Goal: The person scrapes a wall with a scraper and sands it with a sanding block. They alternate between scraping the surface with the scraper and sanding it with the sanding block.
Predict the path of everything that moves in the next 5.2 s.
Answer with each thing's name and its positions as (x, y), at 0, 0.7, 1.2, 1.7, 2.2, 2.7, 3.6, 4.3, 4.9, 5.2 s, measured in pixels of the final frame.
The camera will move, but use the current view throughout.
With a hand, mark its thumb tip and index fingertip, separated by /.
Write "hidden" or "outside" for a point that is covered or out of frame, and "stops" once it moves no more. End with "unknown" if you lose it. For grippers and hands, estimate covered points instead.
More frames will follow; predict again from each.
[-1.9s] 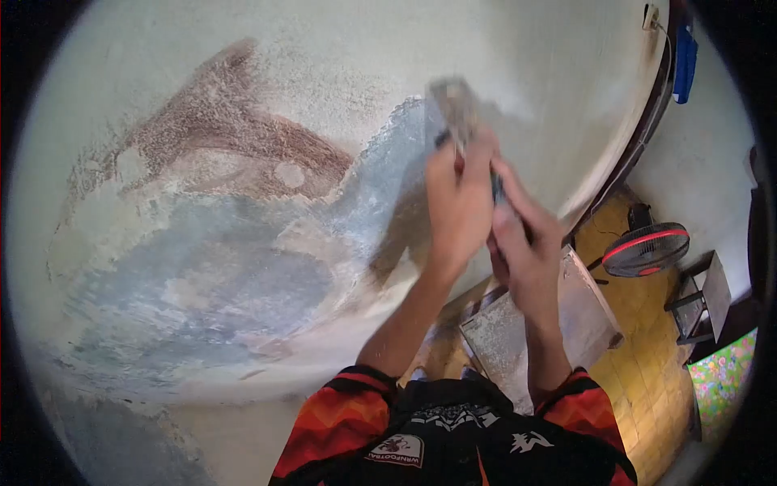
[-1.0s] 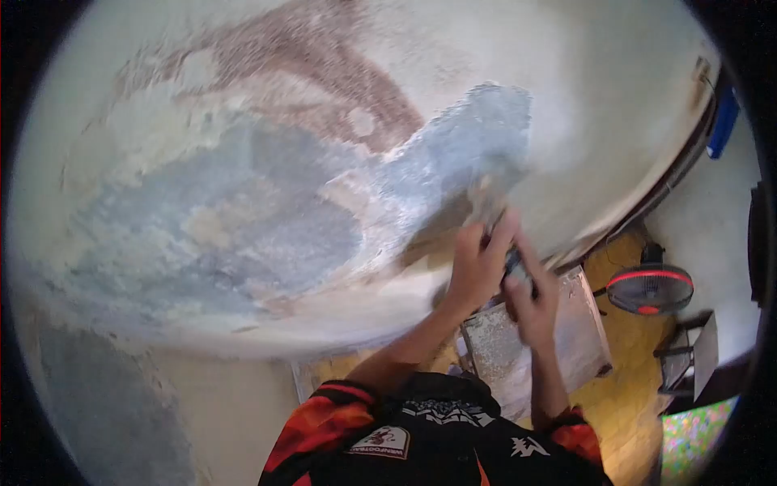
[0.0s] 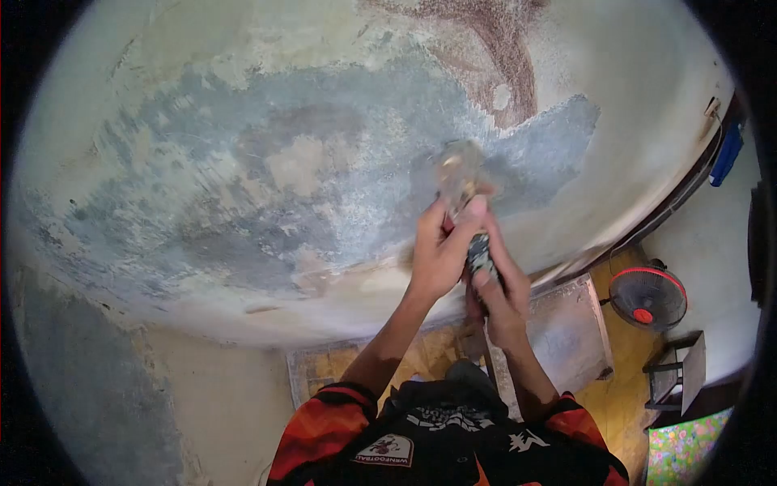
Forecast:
metal scraper with black and yellow handle: (471, 216) (490, 183) (491, 190) (498, 194) (500, 194) (500, 188) (507, 179) (502, 178) (498, 183) (492, 183)
folded reddish sandpaper block: (448, 224) hidden hidden (476, 197) hidden hidden (488, 181) (482, 184) (473, 183) (469, 183)
left hand: (475, 199)/(486, 196) (490, 152)/(502, 178) (494, 155)/(508, 181) (499, 159)/(511, 186) (504, 164)/(518, 190) (503, 155)/(515, 179) (512, 151)/(529, 181) (506, 152)/(519, 181) (503, 150)/(509, 174) (493, 144)/(504, 170)
right hand: (482, 269)/(485, 220) (502, 234)/(502, 187) (509, 240)/(511, 186) (512, 232)/(513, 185) (515, 239)/(515, 190) (519, 228)/(518, 178) (521, 236)/(520, 185) (519, 232)/(517, 182) (514, 227)/(515, 173) (510, 224)/(514, 166)

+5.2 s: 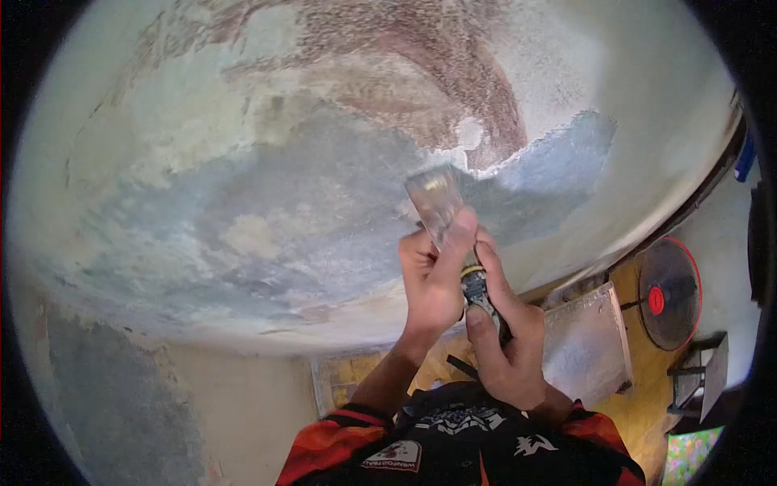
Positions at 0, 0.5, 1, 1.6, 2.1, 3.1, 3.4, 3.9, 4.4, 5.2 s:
metal scraper with black and yellow handle: (461, 248) (451, 243) (459, 242) (478, 204) (481, 251) (363, 353) (384, 360) (412, 361) (443, 356) (401, 350)
folded reddish sandpaper block: (432, 249) hidden hidden (435, 188) (403, 289) (375, 371) (397, 376) (421, 381) (421, 372) (403, 365)
left hand: (463, 196)/(481, 225) (455, 205)/(476, 236) (462, 190)/(483, 226) (479, 190)/(483, 215) (485, 210)/(502, 244) (347, 349)/(364, 353) (375, 356)/(381, 358) (401, 350)/(407, 360) (405, 361)/(417, 360) (378, 346)/(391, 346)
right hand: (482, 296)/(491, 225) (473, 289)/(481, 213) (484, 288)/(488, 210) (491, 301)/(494, 229) (501, 318)/(507, 246) (388, 404)/(377, 390) (406, 386)/(402, 374) (435, 384)/(431, 368) (432, 393)/(422, 378) (417, 382)/(400, 359)

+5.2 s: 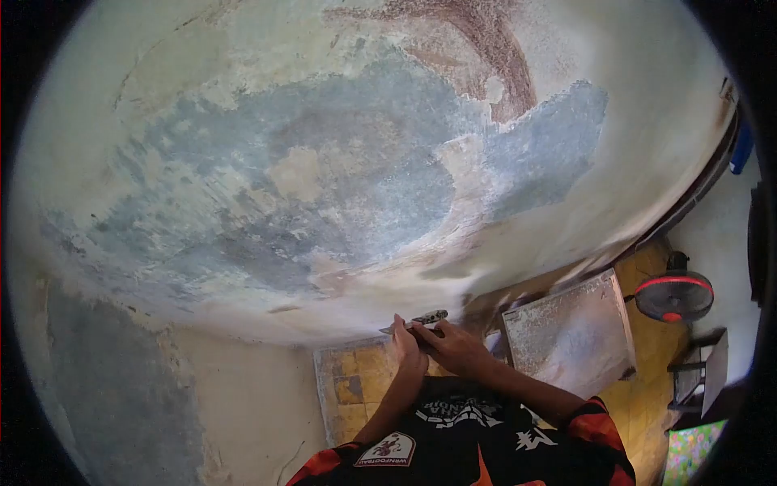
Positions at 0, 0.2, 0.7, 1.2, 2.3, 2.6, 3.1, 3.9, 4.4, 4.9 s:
metal scraper with black and yellow handle: (415, 322) (415, 319) (372, 338) (385, 348) (380, 343) (368, 337) (366, 328) (386, 335) (462, 310) (503, 204)
folded reddish sandpaper block: (419, 334) (417, 333) (592, 120) (539, 95) (341, 98) (387, 16) (384, 301) (386, 349) (360, 315) (447, 224)
left hand: (394, 317)/(405, 318) (388, 315)/(400, 316) (354, 333)/(362, 336) (363, 333)/(371, 340) (387, 331)/(388, 341) (376, 325)/(380, 332) (361, 315)/(370, 310) (379, 332)/(402, 320) (365, 316)/(371, 294) (468, 209)/(465, 233)
right hand: (434, 349)/(418, 324) (438, 344)/(415, 325) (592, 130)/(604, 119) (502, 119)/(496, 109) (378, 93)/(353, 88) (382, 48)/(359, 31) (396, 309)/(395, 292) (420, 348)/(420, 333) (468, 327)/(461, 310) (526, 238)/(516, 194)

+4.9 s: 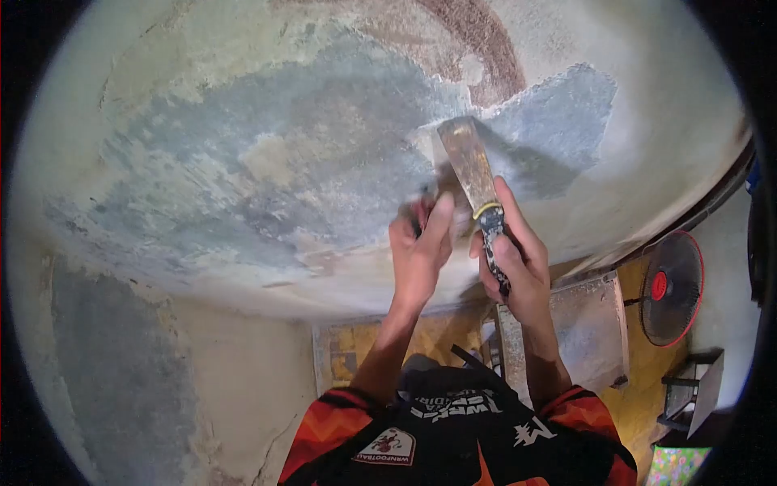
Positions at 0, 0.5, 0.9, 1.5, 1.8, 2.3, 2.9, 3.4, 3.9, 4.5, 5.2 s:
metal scraper with black and yellow handle: (482, 197) (479, 193) (478, 167) (483, 192) (485, 180) (484, 169) (482, 171) (485, 169) (489, 168) (488, 188) (491, 187)
folded reddish sandpaper block: (421, 214) (443, 174) (432, 150) (441, 178) (443, 171) (439, 162) (435, 154) (436, 151) (443, 148) (450, 175) (451, 174)
left hand: (444, 199)/(441, 225) (474, 152)/(490, 173) (474, 139)/(486, 143) (476, 154)/(484, 160) (480, 143)/(486, 144) (479, 132)/(488, 133) (474, 127)/(485, 134) (477, 123)/(486, 139) (484, 138)/(494, 157) (487, 146)/(495, 155) (489, 146)/(497, 155)
right hand: (502, 237)/(499, 187) (491, 235)/(497, 184) (492, 212)/(495, 164) (494, 234)/(498, 188) (497, 224)/(499, 175) (497, 217)/(500, 165) (496, 223)/(498, 173) (498, 216)/(499, 167) (502, 230)/(503, 182) (501, 231)/(503, 186) (504, 241)/(506, 189)

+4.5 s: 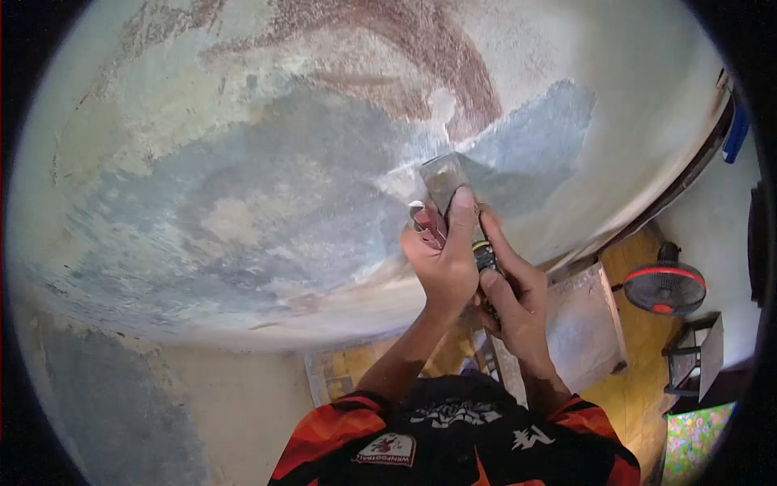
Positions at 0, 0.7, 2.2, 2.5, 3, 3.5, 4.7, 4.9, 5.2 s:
metal scraper with black and yellow handle: (469, 228) (471, 228) (468, 217) (468, 221) (470, 229) (474, 227) (481, 222) stops
folded reddish sandpaper block: (427, 221) (429, 222) (423, 207) (424, 212) (428, 220) (433, 222) (437, 214) (444, 212) (445, 217)
left hand: (465, 185)/(473, 193) (467, 187)/(476, 194) (461, 171)/(467, 184) (463, 170)/(472, 183) (464, 193)/(473, 197) (469, 182)/(476, 195) (476, 184)/(470, 190) (489, 184)/(492, 191) (492, 189)/(488, 198)
right hand: (486, 272)/(483, 220) (490, 281)/(487, 224) (489, 264)/(482, 211) (487, 269)/(484, 214) (486, 277)/(485, 221) (493, 266)/(489, 210) (496, 263)/(491, 207) (506, 276)/(499, 222) (503, 276)/(502, 222)

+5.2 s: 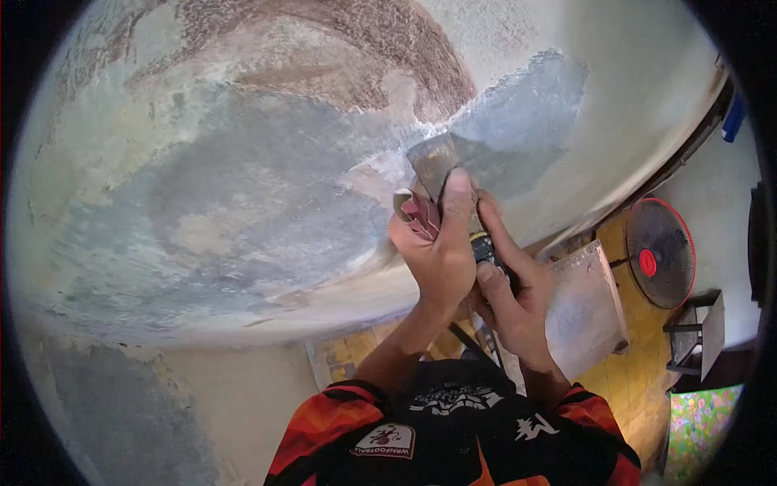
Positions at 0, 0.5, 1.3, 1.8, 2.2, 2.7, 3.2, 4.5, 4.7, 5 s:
metal scraper with black and yellow handle: (465, 216) (459, 198) (462, 218) (468, 212) (467, 193) (447, 215) (452, 217) (451, 213) (450, 217) (449, 208)
folded reddish sandpaper block: (416, 213) (402, 196) (411, 213) (419, 209) (409, 190) (394, 214) (399, 214) (395, 208) (395, 211) (389, 201)
left hand: (469, 179)/(465, 189) (455, 163)/(457, 172) (448, 177)/(447, 185) (462, 162)/(470, 156) (461, 131)/(467, 130) (442, 164)/(448, 160) (443, 167)/(456, 168) (439, 167)/(458, 170) (440, 169)/(457, 176) (438, 156)/(454, 161)
right hand: (487, 273)/(484, 213) (486, 259)/(479, 193) (481, 267)/(474, 209) (490, 262)/(483, 203) (491, 245)/(483, 178) (470, 253)/(466, 195) (474, 260)/(465, 201) (474, 263)/(470, 196) (473, 268)/(465, 205) (473, 262)/(464, 197)

